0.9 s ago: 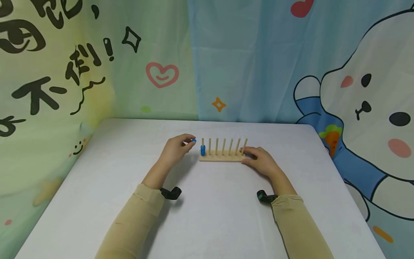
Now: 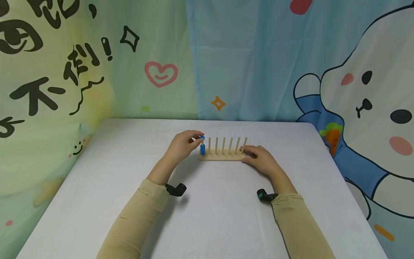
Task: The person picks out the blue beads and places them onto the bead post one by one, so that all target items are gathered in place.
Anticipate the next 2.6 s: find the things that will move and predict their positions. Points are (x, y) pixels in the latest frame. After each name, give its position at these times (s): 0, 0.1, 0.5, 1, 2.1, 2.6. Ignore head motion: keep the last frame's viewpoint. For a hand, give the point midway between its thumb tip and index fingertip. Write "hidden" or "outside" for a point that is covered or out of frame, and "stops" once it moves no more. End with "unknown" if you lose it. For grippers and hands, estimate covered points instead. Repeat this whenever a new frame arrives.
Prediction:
left hand: (209, 138) (209, 138) (209, 144) (196, 147) (191, 151) (194, 150)

